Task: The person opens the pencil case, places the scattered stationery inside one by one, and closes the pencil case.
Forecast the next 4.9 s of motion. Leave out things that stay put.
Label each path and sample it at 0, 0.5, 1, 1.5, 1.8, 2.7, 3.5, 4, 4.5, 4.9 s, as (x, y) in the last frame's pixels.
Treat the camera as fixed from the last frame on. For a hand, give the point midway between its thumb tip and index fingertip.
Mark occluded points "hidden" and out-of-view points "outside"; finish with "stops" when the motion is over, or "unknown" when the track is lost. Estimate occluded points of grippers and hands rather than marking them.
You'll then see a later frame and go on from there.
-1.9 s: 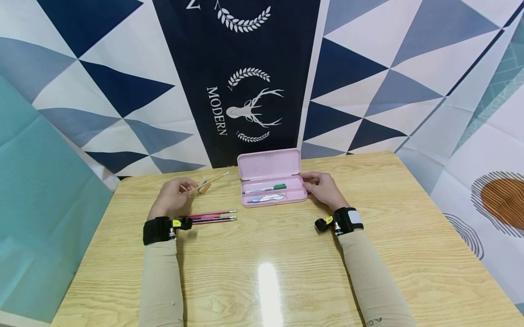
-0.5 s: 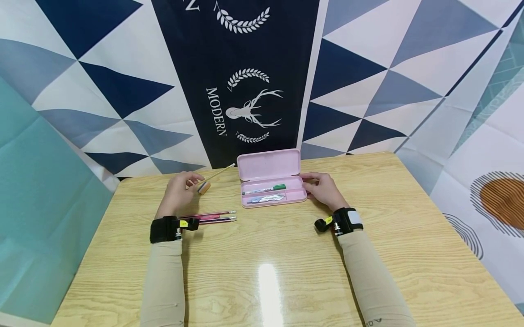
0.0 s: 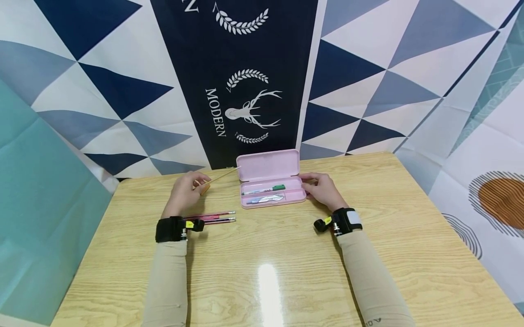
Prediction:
yellow pencil: (215, 179) (224, 178) (229, 181) (236, 183) (240, 183) (245, 184) (252, 184) (256, 183) (261, 183) (264, 184)
left hand: (215, 184) (220, 184) (225, 186) (232, 187) (237, 188) (241, 188) (250, 187) (254, 187) (259, 187) (262, 186)

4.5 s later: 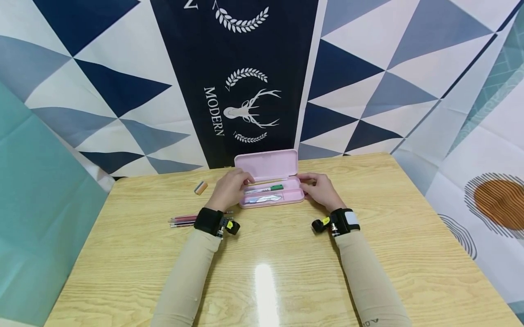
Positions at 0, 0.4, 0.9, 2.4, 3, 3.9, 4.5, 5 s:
yellow pencil: (259, 183) (262, 184) (266, 184) (267, 187) stops
left hand: (257, 186) (260, 186) (266, 185) (267, 189) (268, 191) (269, 191) (271, 186) (268, 182)

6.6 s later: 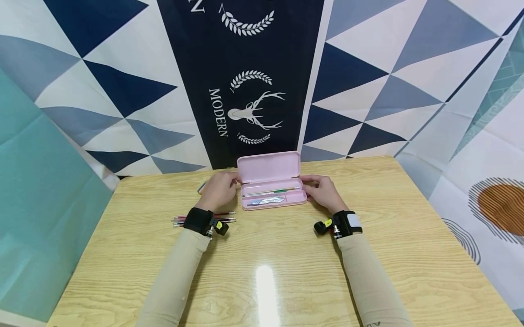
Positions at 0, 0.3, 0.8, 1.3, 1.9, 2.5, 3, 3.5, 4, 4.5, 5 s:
left hand: (246, 183) (238, 183) (226, 184) (215, 184) (214, 185) (212, 187) (213, 188) (212, 188) (207, 186) (208, 182) (209, 180)

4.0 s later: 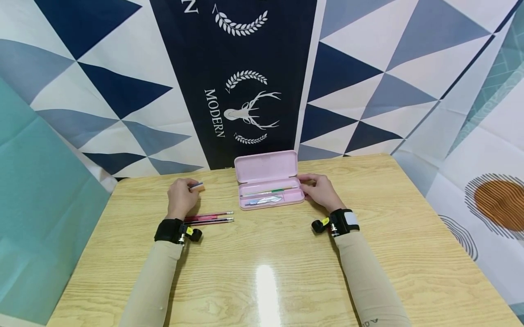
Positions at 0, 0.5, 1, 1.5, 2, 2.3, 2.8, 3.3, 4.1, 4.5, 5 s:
orange and blue eraser: (197, 188) (196, 184) (198, 182) (198, 181) (206, 185) (210, 187) (216, 189) (222, 189) (232, 189) (238, 189) (247, 188)
left hand: (205, 186) (206, 183) (206, 181) (206, 181) (214, 185) (217, 187) (223, 189) (230, 189) (241, 189) (246, 187) (255, 188)

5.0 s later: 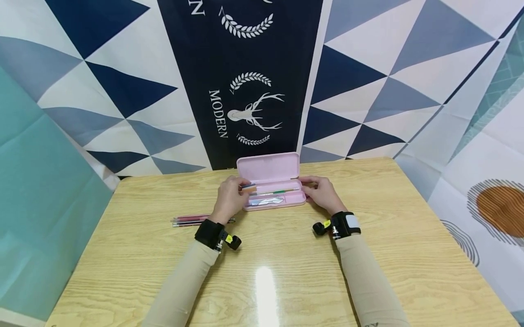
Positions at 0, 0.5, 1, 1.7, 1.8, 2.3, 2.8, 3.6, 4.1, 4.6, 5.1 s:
orange and blue eraser: (249, 189) (262, 193) (271, 194) (284, 196) (285, 195) (290, 195) (293, 195) stops
left hand: (257, 189) (269, 192) (279, 194) (291, 195) (293, 196) (298, 195) stops

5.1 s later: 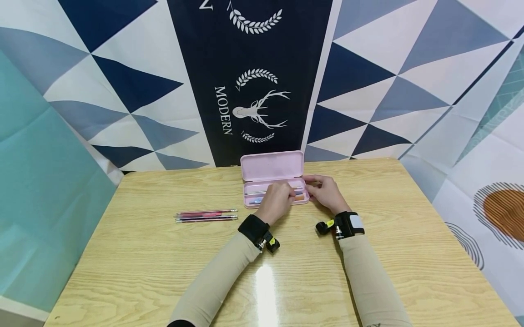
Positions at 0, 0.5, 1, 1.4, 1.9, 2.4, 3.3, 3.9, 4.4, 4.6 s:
left hand: (302, 197) (307, 193) (309, 194) (301, 192) (295, 192) (286, 194) (270, 195) (252, 199) (239, 202) (233, 205)

